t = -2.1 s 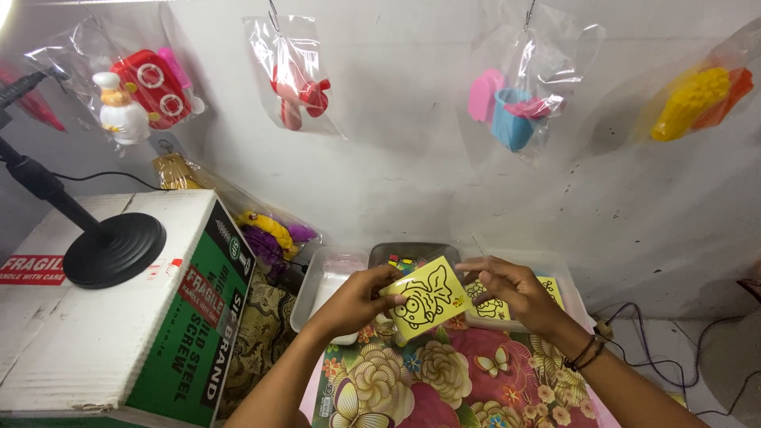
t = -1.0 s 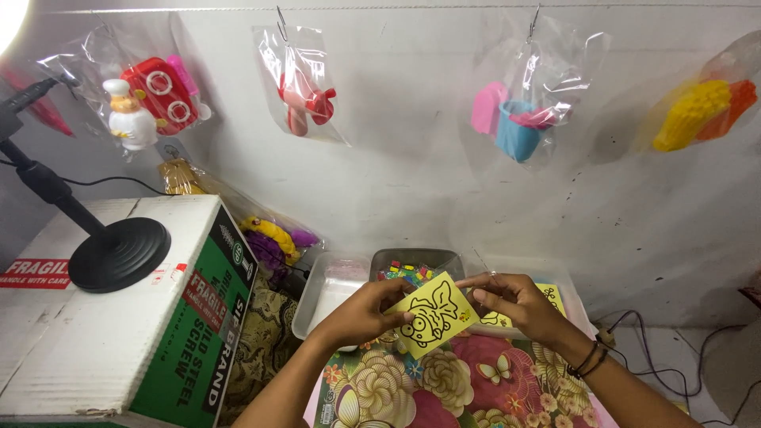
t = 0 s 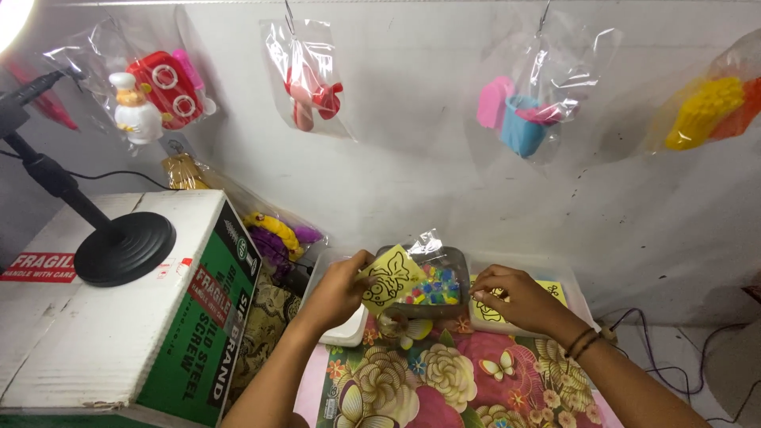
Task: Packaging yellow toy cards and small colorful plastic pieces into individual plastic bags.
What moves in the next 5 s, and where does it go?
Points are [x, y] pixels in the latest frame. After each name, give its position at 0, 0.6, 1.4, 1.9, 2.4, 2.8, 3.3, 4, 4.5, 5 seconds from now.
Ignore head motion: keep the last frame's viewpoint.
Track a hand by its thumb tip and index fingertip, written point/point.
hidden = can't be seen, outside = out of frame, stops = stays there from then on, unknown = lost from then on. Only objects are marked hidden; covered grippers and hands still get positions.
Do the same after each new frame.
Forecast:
yellow card with fish drawing: [390, 281] [393, 272] [399, 293] [408, 310] [406, 306] [410, 312] [423, 315] [442, 298] [443, 305] [446, 309]
clear plastic bag: [407, 265] [404, 264] [423, 277] [435, 296] [434, 292] [434, 299] [446, 303] [462, 298] [462, 302] [465, 304]
strip of small colorful plastic pieces: hidden hidden hidden [485, 276] [483, 265] [468, 282] [457, 291] [449, 281] [439, 285] [434, 286]
left hand: [376, 282]/[378, 270] [376, 273]/[379, 266] [382, 292]/[385, 280] [392, 306]/[390, 294] [393, 300]/[393, 293] [394, 301]/[395, 293] [409, 304]/[415, 296] [434, 298]/[435, 291] [435, 297]/[438, 299] [432, 300]/[433, 311]
right hand: [481, 292]/[472, 294] [415, 298]/[432, 297] [456, 263]/[451, 243] [480, 265]/[480, 244] [486, 268]/[479, 247] [471, 281]/[462, 253] [458, 291]/[455, 256] [454, 282]/[464, 285] [458, 288]/[456, 290] [452, 288]/[449, 290]

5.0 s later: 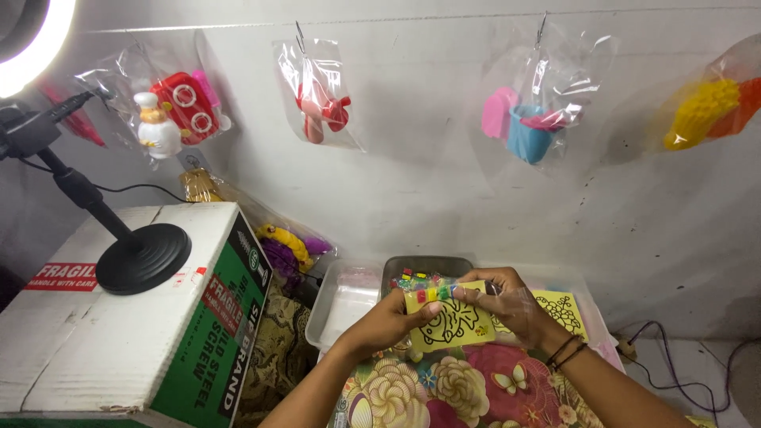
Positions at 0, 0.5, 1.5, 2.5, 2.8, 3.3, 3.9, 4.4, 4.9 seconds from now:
yellow card with fish drawing: [451, 316] [440, 316] [440, 317] [400, 277] [406, 281] [409, 281] [408, 283] [395, 284] [394, 289]
clear plastic bag: [470, 311] [460, 310] [460, 311] [417, 266] [421, 269] [424, 269] [423, 270] [410, 272] [411, 278]
strip of small colorful plastic pieces: [439, 294] [425, 295] [424, 296] [381, 266] [387, 268] [390, 267] [389, 268] [374, 272] [375, 274]
left hand: [436, 308]/[438, 318] [420, 304]/[427, 315] [424, 306]/[426, 321] [384, 272]/[386, 291] [392, 277]/[388, 296] [392, 279]/[387, 301] [390, 276]/[383, 301] [378, 280]/[374, 302] [383, 282]/[376, 304]
right hand: [457, 296]/[453, 297] [446, 296]/[451, 298] [445, 299]/[457, 300] [446, 324]/[441, 308] [424, 350]/[405, 326] [417, 349]/[415, 344] [415, 337]/[412, 337] [446, 330]/[453, 326] [476, 364]/[475, 359]

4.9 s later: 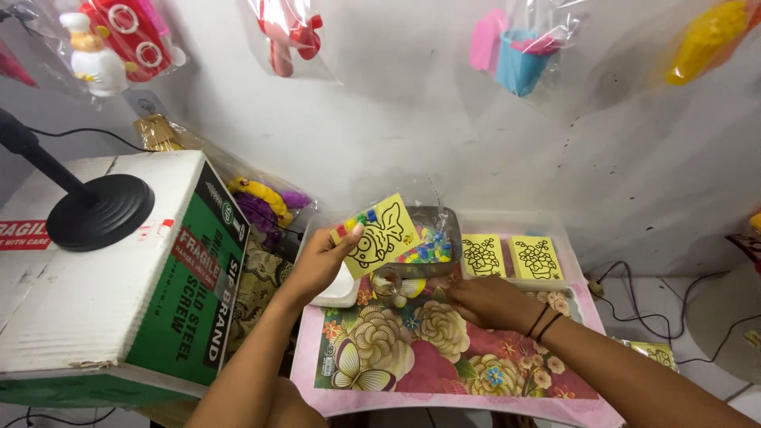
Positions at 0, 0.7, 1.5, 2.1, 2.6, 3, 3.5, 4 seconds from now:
yellow card with fish drawing: [377, 237] [391, 243] [412, 253] [424, 250] [425, 252] [422, 255] stops
clear plastic bag: [395, 225] [411, 236] [433, 246] [446, 245] [446, 246] stops
strip of small colorful plastic pieces: [357, 222] [371, 227] [389, 233] [404, 228] [403, 229] stops
left hand: [365, 230]/[359, 253] [375, 235]/[370, 258] [385, 242]/[388, 253] [400, 229]/[415, 248] [421, 262]/[419, 250] [418, 264]/[416, 249] stops
right hand: [460, 307]/[459, 302] [479, 277]/[476, 274] [500, 233]/[498, 229] [460, 246]/[449, 236] [457, 247]/[453, 240] [457, 254]/[450, 244] [463, 253]/[455, 225] [456, 256]/[452, 253]

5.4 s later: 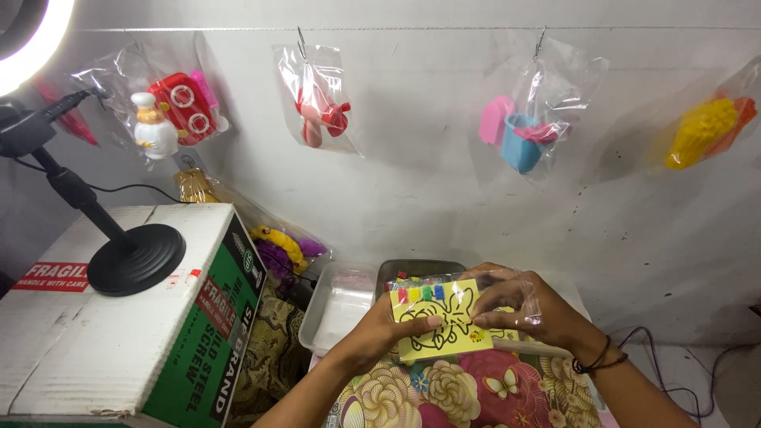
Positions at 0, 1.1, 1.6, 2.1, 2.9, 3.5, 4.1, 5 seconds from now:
yellow card with fish drawing: [441, 320] [442, 318] [432, 292] [449, 275] [430, 315] [444, 310] [444, 298] [447, 303]
clear plastic bag: [464, 314] [463, 314] [447, 280] [450, 258] [422, 299] [440, 293] [441, 280] [444, 288]
strip of small colorful plastic pieces: [421, 294] [422, 293] [408, 278] [427, 285] [411, 340] [421, 324] [423, 308] [427, 317]
left hand: [435, 326]/[435, 313] [437, 326]/[434, 313] [425, 299]/[427, 300] [439, 313]/[448, 300] [437, 312]/[409, 257] [431, 313]/[415, 256] [447, 331]/[417, 259] [414, 288]/[398, 239]
right hand: [477, 328]/[470, 318] [475, 325]/[469, 323] [533, 246]/[505, 252] [476, 289]/[501, 226] [457, 325]/[457, 248] [474, 299]/[466, 253] [469, 313]/[462, 246] [473, 296]/[465, 247]

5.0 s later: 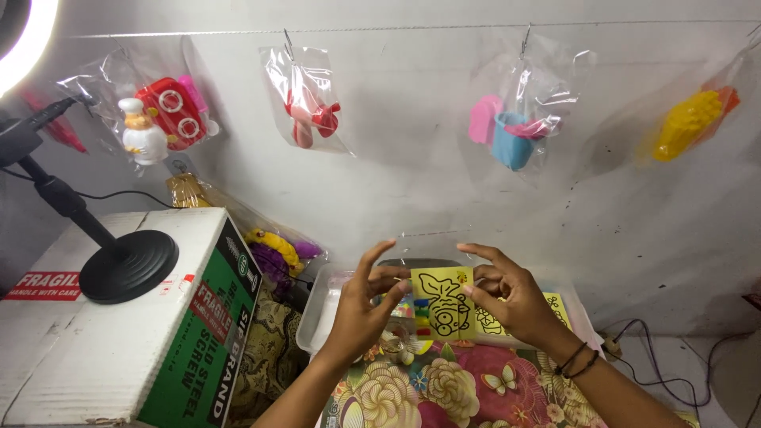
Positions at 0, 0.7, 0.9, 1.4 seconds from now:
clear plastic bag: [439, 288] [432, 299] [433, 303] [442, 311]
left hand: [408, 289]/[392, 240] [401, 286]/[403, 278] [403, 284]/[404, 281] [419, 296]/[419, 287]
right hand: [468, 295]/[459, 247] [463, 293]/[459, 294] [462, 290]/[459, 291] [469, 290]/[467, 293]

